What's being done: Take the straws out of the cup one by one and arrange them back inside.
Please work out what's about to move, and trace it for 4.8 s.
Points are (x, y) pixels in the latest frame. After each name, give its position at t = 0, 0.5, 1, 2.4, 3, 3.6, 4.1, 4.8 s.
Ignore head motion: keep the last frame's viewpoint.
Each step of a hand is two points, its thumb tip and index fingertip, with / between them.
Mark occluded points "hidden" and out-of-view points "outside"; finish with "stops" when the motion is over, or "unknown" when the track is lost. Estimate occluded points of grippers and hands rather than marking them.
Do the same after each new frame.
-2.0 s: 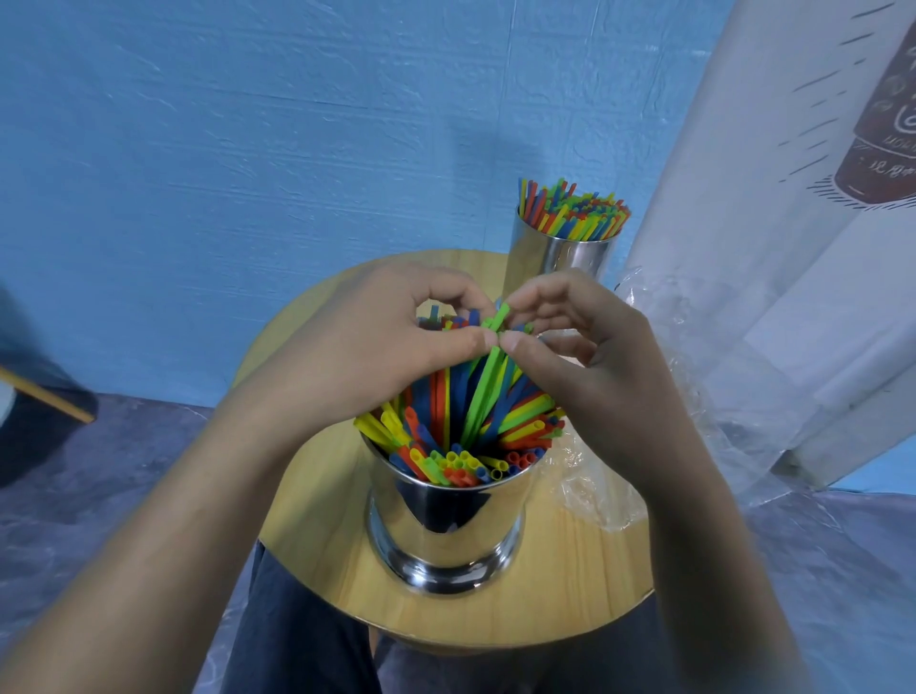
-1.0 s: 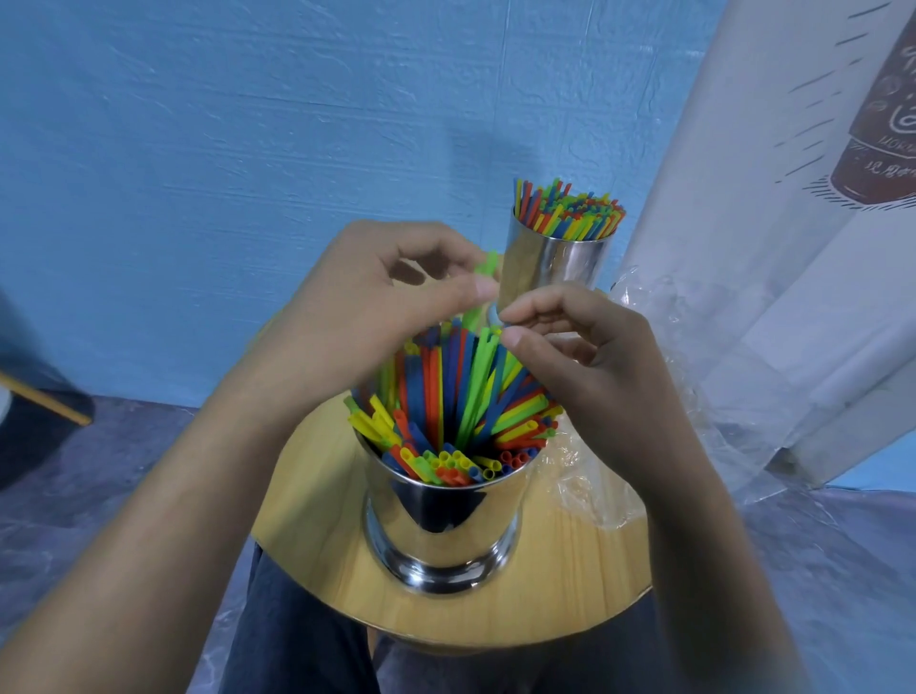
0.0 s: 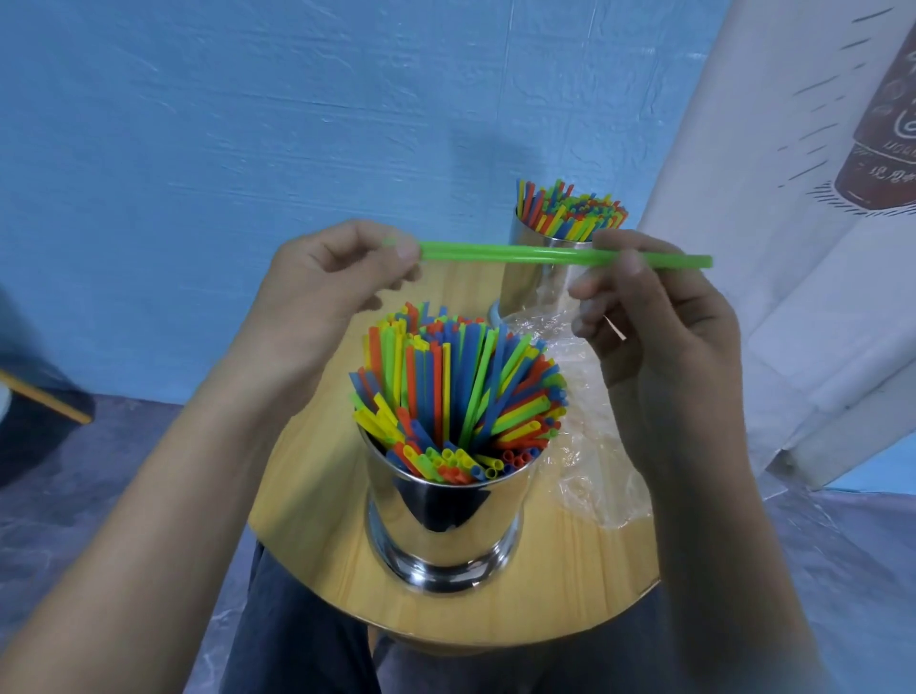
pair of green straws: (551, 256) (580, 335) (514, 371) hidden hidden hidden hidden hidden
red straw: hidden hidden hidden (473, 366) (462, 307) (486, 337) (493, 344) (478, 331)
red straw: hidden hidden hidden hidden (458, 311) (478, 347) (476, 348) (467, 345)
left hand: (416, 253)/(417, 267) (479, 353)/(469, 320) (477, 338)/(478, 324) (498, 326)/(492, 325) (470, 236)/(485, 222) (511, 287)/(497, 252) (510, 310)/(513, 291) (499, 280)/(498, 275)
right hand: (623, 257)/(594, 249) (620, 273)/(605, 314) (540, 303)/(523, 317) (523, 329)/(512, 340) (521, 336)/(514, 338) (476, 341)/(480, 330) (483, 341)/(495, 347) (480, 343)/(477, 338)

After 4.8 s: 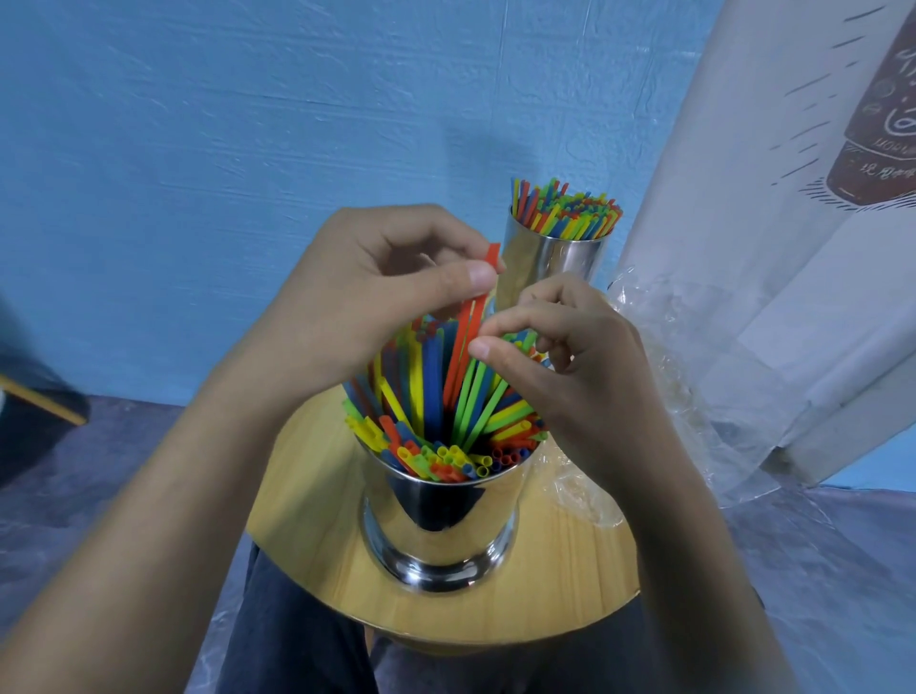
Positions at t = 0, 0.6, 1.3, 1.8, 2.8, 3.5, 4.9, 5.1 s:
red straw: (471, 329) (459, 309) (413, 237) (524, 257) (540, 339) hidden hidden hidden
red straw: (459, 343) (445, 375) (445, 375) (445, 375) hidden hidden hidden hidden
yellow and green straw bunch: hidden hidden hidden hidden hidden (465, 343) (470, 307) (470, 318)
left hand: (492, 278)/(491, 273) (481, 242)/(475, 253) (320, 166)/(339, 182) (398, 240)/(405, 262) (475, 328)/(488, 325) (469, 308)/(476, 311) (495, 236)/(502, 240) (498, 242)/(506, 246)
right hand: (474, 342)/(471, 337) (475, 338)/(469, 335) (515, 307)/(499, 297) (595, 264)/(584, 254) (546, 297)/(573, 256) (502, 323)/(503, 330) (490, 298)/(482, 301) (464, 303)/(487, 313)

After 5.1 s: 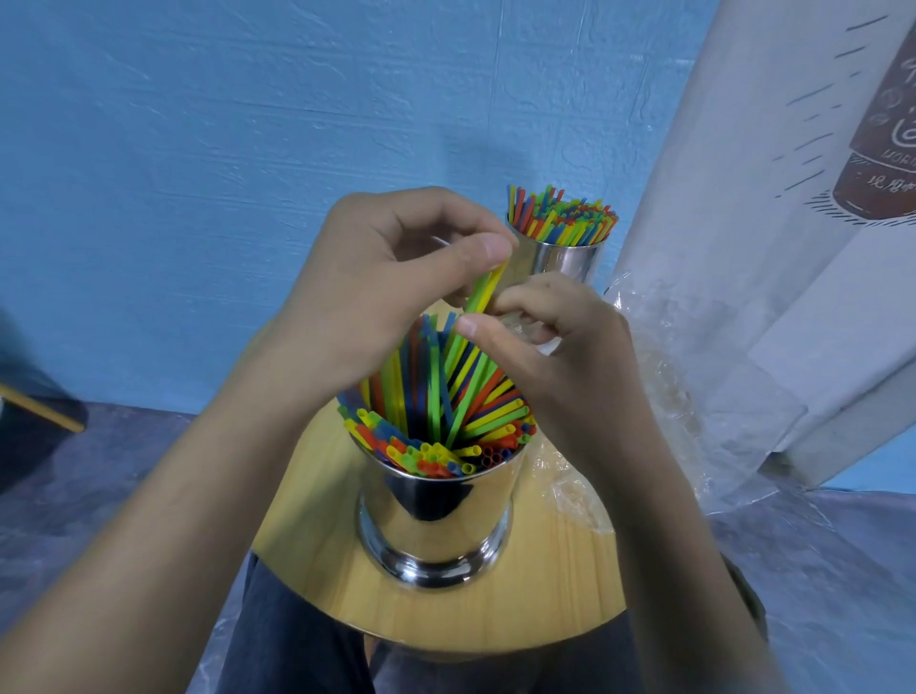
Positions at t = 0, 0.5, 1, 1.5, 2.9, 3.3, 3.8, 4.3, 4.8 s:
yellow and green straw bunch: (465, 326) (469, 337) (481, 333) (477, 345) (408, 258) (424, 293) (421, 292) (505, 279) (584, 325)
left hand: (492, 251)/(501, 255) (489, 308)/(501, 291) (487, 289)/(465, 285) (506, 308)/(508, 308) (310, 196)/(317, 193) (387, 253)/(388, 255) (420, 290)/(418, 291) (490, 289)/(501, 247) (475, 339)/(485, 309)
right hand: (460, 312)/(482, 321) (456, 335)/(484, 370) (459, 329)/(484, 360) (453, 349)/(475, 363) (492, 310)/(471, 304) (494, 316)/(463, 302) (497, 320)/(486, 295) (548, 285)/(525, 284) (637, 267)/(618, 298)

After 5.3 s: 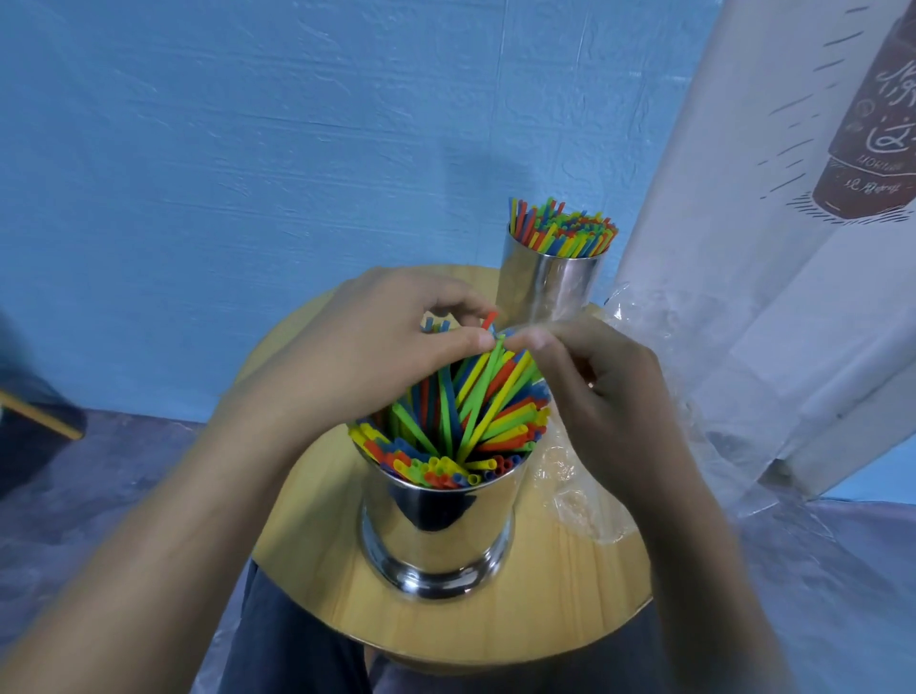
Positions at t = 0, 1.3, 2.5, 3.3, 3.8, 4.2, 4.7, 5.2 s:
red straw: (481, 336) (537, 277) hidden hidden hidden hidden hidden hidden
pair of blue straws: hidden hidden (465, 353) (409, 233) (492, 278) (528, 299) (588, 338) (492, 403)
left hand: (495, 330)/(498, 319) (404, 258)/(400, 260) (473, 317)/(480, 318) (297, 140)/(308, 132) (341, 249)/(350, 250) (399, 296)/(400, 303) (423, 345)/(457, 322) (415, 340)/(444, 322)
right hand: (539, 329)/(512, 349) (616, 286)/(588, 280) (529, 340)/(507, 351) (512, 336)/(499, 305) (586, 301)/(569, 293) (619, 281)/(608, 286) (656, 269)/(628, 307) (532, 326)/(510, 324)

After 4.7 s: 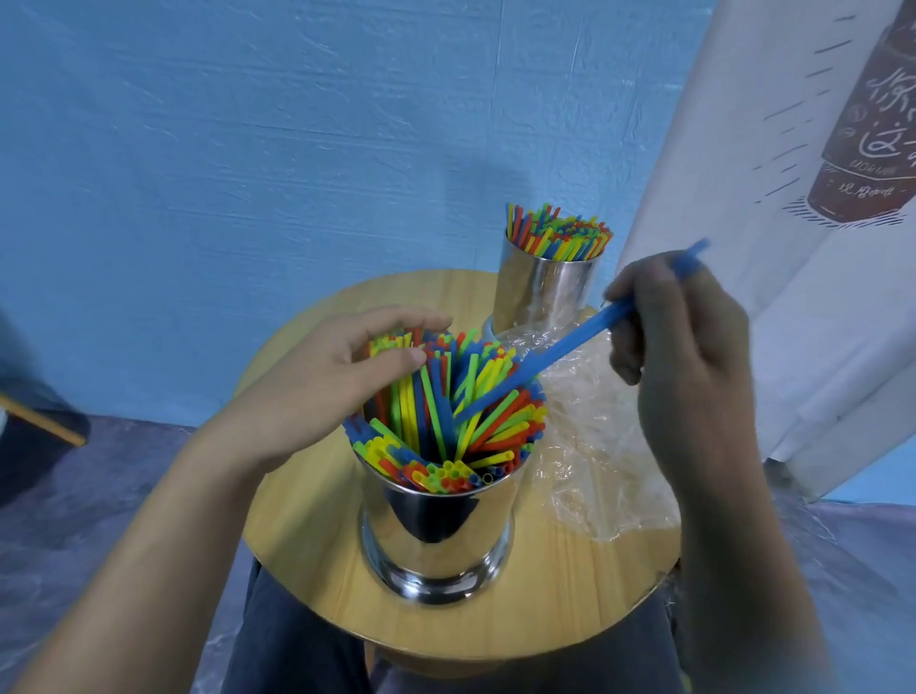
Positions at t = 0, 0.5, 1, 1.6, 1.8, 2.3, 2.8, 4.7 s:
pair of blue straws: (580, 336) (488, 400) hidden hidden hidden hidden hidden hidden
blue and green straw pair: hidden hidden (454, 389) (455, 368) (460, 324) (425, 225) (470, 289) (572, 342)
left hand: (422, 345)/(454, 322) (414, 340)/(442, 323) (463, 334)/(477, 350) (485, 311)/(475, 322) (474, 261)/(477, 266) (352, 127)/(369, 128) (363, 242)/(371, 228) (492, 345)/(493, 347)
right hand: (644, 269)/(617, 306) (526, 325)/(505, 324) (497, 355)/(497, 376) (500, 344)/(498, 367) (510, 338)/(500, 349) (482, 343)/(484, 298) (548, 322)/(517, 299) (625, 284)/(608, 312)

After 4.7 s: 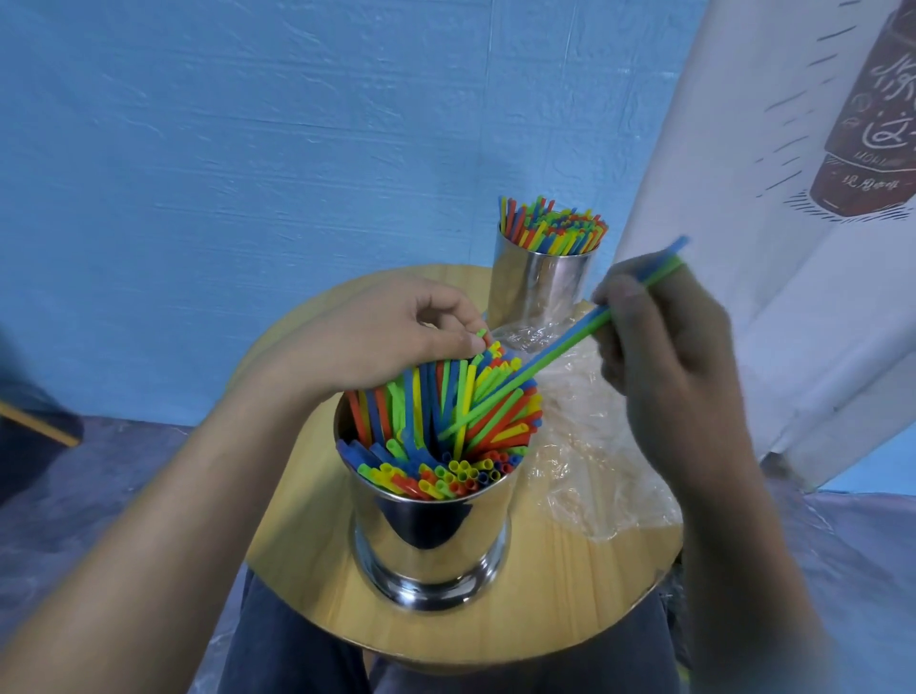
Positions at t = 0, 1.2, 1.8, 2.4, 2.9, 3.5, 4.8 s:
green straw: hidden (468, 349) (421, 239) (497, 266) (562, 353) (494, 404) hidden
yellow straw: hidden hidden hidden hidden hidden (446, 283) (645, 315)
left hand: (484, 344)/(486, 346) (481, 315)/(489, 308) (388, 168)/(390, 150) (376, 233)/(369, 242) (483, 339)/(503, 340) (425, 202)/(434, 190) (471, 338)/(500, 338)
right hand: (620, 280)/(603, 310) (509, 330)/(488, 349) (517, 327)/(500, 310) (587, 293)/(572, 283) (622, 285)/(607, 293) (507, 352)/(501, 361) (718, 269)/(697, 277)

